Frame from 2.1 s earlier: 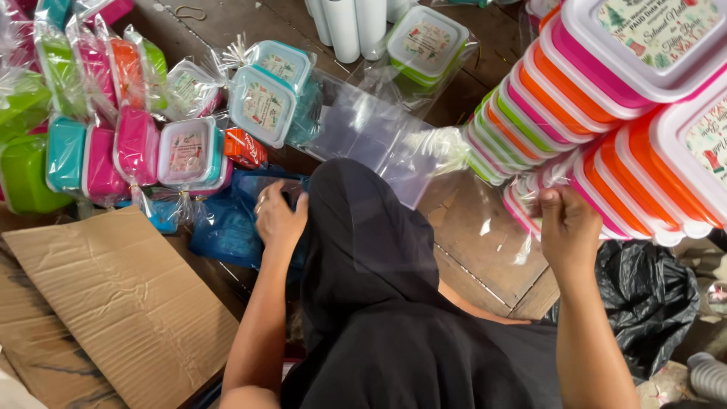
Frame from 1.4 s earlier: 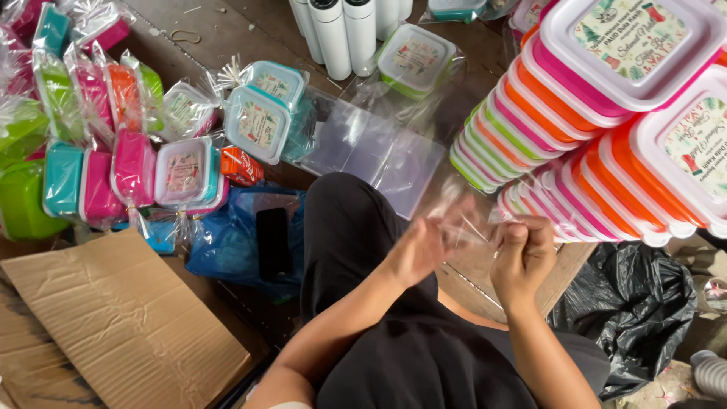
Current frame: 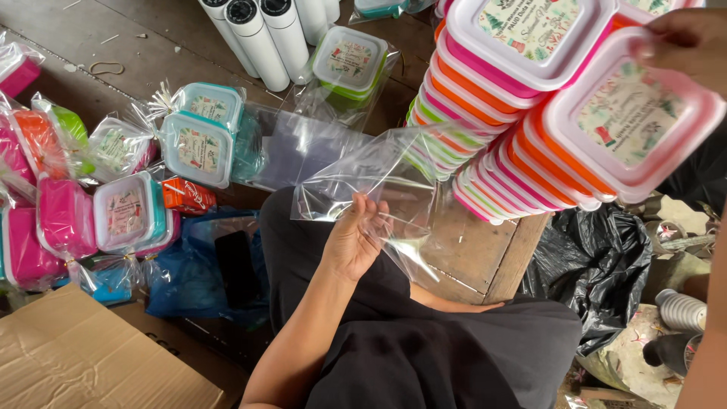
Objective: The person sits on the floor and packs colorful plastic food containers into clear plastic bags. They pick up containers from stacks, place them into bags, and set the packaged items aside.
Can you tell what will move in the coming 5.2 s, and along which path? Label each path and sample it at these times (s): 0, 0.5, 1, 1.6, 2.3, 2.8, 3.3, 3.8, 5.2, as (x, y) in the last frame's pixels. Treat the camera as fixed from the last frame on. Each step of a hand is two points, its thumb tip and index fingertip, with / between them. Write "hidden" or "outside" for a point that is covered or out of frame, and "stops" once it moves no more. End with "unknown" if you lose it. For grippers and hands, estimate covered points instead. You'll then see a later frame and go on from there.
orange container with pale pink lid: (630, 114) (667, 224) (617, 217) (527, 232) (521, 244) (601, 212) (588, 202) (578, 234) (438, 245)
clear plastic bag: (369, 193) (352, 169) (370, 193) (357, 184) (274, 193) (298, 160) (319, 169) (326, 187) (315, 169)
left hand: (359, 198)/(365, 200) (362, 200)/(368, 198) (402, 227)/(409, 221) (435, 262)/(387, 164) (366, 222)/(331, 210) (378, 208)/(382, 208) (382, 209)/(385, 216) (328, 207)/(345, 207) (376, 284)/(357, 149)
right hand: (633, 47)/(637, 36) (692, 255)/outside (581, 290)/(618, 250) (485, 289)/(556, 271) (492, 299)/(542, 256) (544, 266)/(634, 277) (529, 259)/(624, 274) (514, 266)/(596, 260) (410, 302)/(419, 256)

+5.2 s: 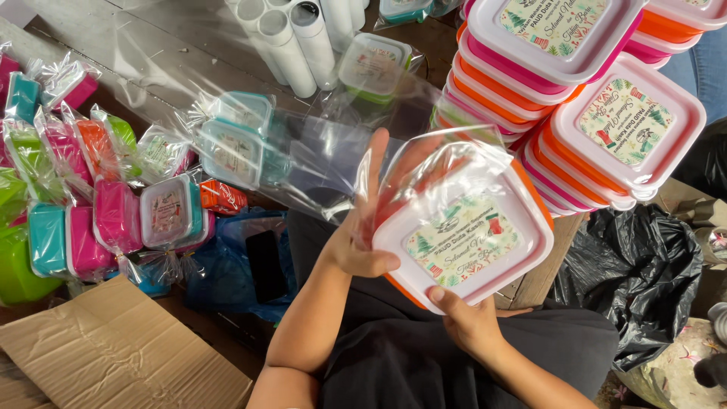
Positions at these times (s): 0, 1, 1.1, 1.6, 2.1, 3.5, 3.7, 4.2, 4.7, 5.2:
orange container with pale pink lid: (460, 227) (461, 250) (456, 247) (452, 236) (387, 218) (461, 276) (440, 243) (483, 285) (477, 266) (319, 155)
clear plastic bag: (341, 153) (439, 147) (435, 146) (440, 128) (379, 169) (466, 270) (440, 240) (483, 274) (492, 262) (340, 136)
left hand: (399, 262)/(380, 135) (419, 254)/(433, 212) (418, 253)/(432, 218) (414, 265)/(426, 223) (383, 304)/(343, 241) (447, 231)/(458, 235) (469, 254)/(484, 251) (446, 313)/(426, 181) (456, 275)/(461, 242) (309, 123)/(296, 132)
right hand: (433, 292)/(442, 248) (492, 336)/(532, 241) (488, 336)/(524, 228) (467, 311)/(536, 249) (414, 294)/(438, 222) (473, 332)/(484, 269) (475, 324)/(484, 271) (506, 270)/(512, 281) (534, 277)/(513, 274) (562, 252)/(565, 236)

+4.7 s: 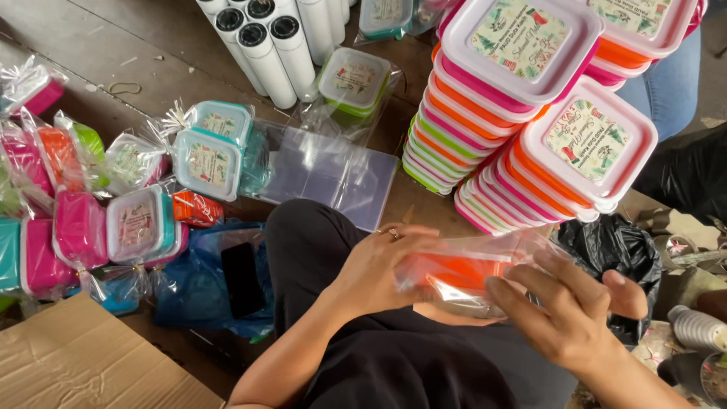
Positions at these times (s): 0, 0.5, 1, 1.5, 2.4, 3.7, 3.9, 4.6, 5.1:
orange container with pale pink lid: (457, 276) (298, 164) (374, 39) (356, 67) stops
clear plastic bag: (471, 270) (319, 144) (371, 45) (350, 100) (343, 92) stops
flat stack of clear plastic bags: (329, 174) (329, 174) (329, 174) (329, 174) (329, 174) (329, 174) (327, 149) (321, 159) (321, 159)
left hand: (437, 285)/(441, 253) (289, 133)/(275, 142) (334, 34)/(342, 36) (311, 113)/(330, 105) (380, 248)/(381, 234) (348, 175)/(338, 172) (332, 182)/(325, 177) (375, 193)/(366, 180) (360, 181)/(353, 168)
right hand: (512, 287)/(492, 284) (538, 262)/(540, 246) (539, 290)/(542, 271) (514, 292)/(510, 282) (483, 273)/(510, 257) (402, 255)/(396, 246) (401, 237)/(392, 224) (355, 224)/(360, 218) (360, 210)/(363, 208)

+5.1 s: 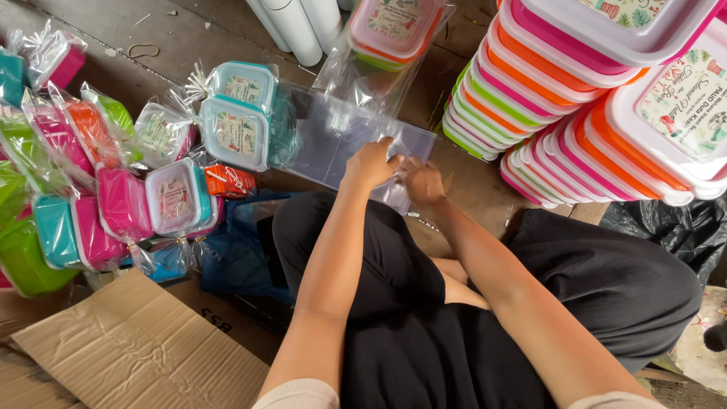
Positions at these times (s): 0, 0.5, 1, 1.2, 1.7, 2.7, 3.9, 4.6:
orange container with pale pink lid: (685, 107) (685, 107) (685, 107) (685, 107) (685, 107) (685, 107) hidden (580, 177)
clear plastic bag: (358, 153) (364, 151) (443, 144) (398, 155) (409, 172) (399, 128) (401, 160) (398, 134)
left hand: (399, 158)/(390, 142) (423, 191)/(405, 170) (408, 163)/(420, 167) (342, 147)/(355, 155) (362, 166)/(347, 145) (401, 141)/(399, 142) (388, 171)/(394, 152) (429, 169)/(406, 111)
right hand: (396, 184)/(399, 183) (423, 168)/(423, 173) (463, 176)/(434, 169) (450, 186)/(444, 180) (509, 190)/(501, 211) (525, 237)/(527, 247) unknown

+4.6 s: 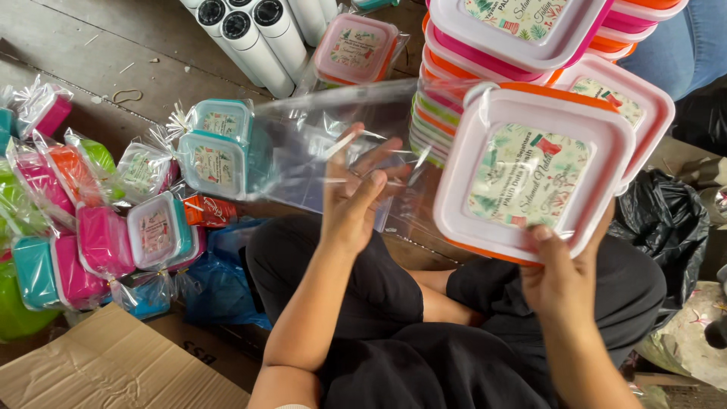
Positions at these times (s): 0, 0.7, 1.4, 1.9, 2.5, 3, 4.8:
orange container with pale pink lid: (532, 176) (404, 248) (408, 181) (378, 220) (394, 209) (413, 217) (528, 176)
clear plastic bag: (352, 148) (391, 171) (395, 132) (375, 201) (388, 200) (406, 204) (516, 181)
left hand: (381, 176)/(360, 128) (356, 219)/(316, 179) (379, 232)/(368, 212) (348, 209)/(348, 212) (362, 204)/(356, 192) (409, 201)/(408, 209) (408, 234)/(344, 156)
right hand: (540, 227)/(600, 184) (434, 319)/(435, 226) (440, 237)/(474, 204) (379, 297)/(395, 254) (415, 211)/(427, 211) (429, 211)/(427, 209) (675, 146)/(647, 152)

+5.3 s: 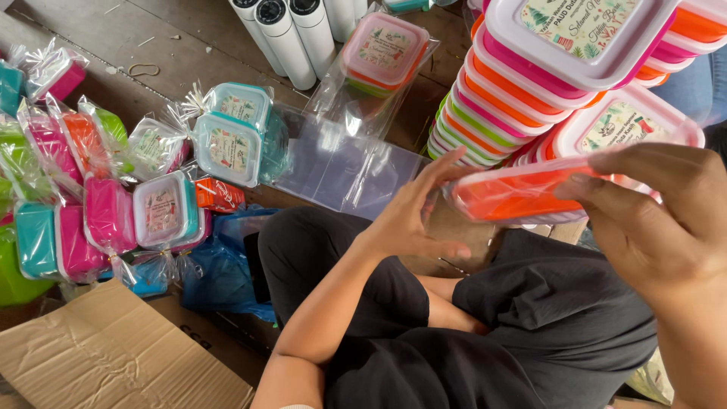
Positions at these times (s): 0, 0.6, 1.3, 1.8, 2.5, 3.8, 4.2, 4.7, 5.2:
orange container with pale pink lid: (534, 191) (488, 203) (473, 224) (478, 226) (460, 207) (362, 10) (381, 40) (387, 41) (387, 41)
clear plastic bag: (534, 199) (504, 212) (510, 226) (524, 226) (488, 159) (345, 25) (365, 67) (371, 69) (371, 69)
clear plastic bag: hidden hidden hidden hidden hidden (376, 186) (376, 186) (390, 187) (393, 185)
left hand: (470, 245)/(466, 156) (451, 226)/(442, 193) (470, 241)/(466, 193) (456, 248)/(455, 200) (426, 228)/(415, 174) (321, 29)/(338, 14) (342, 93)/(341, 95) (410, 158)/(412, 143) (413, 150)/(415, 145)
right hand: (588, 177)/(565, 181) (571, 216)/(511, 183) (475, 213)/(482, 214) (537, 201)/(496, 192) (494, 254)/(508, 173) (463, 259)/(462, 234) (452, 272)/(455, 252) (419, 201)/(440, 199) (429, 192)/(443, 174)

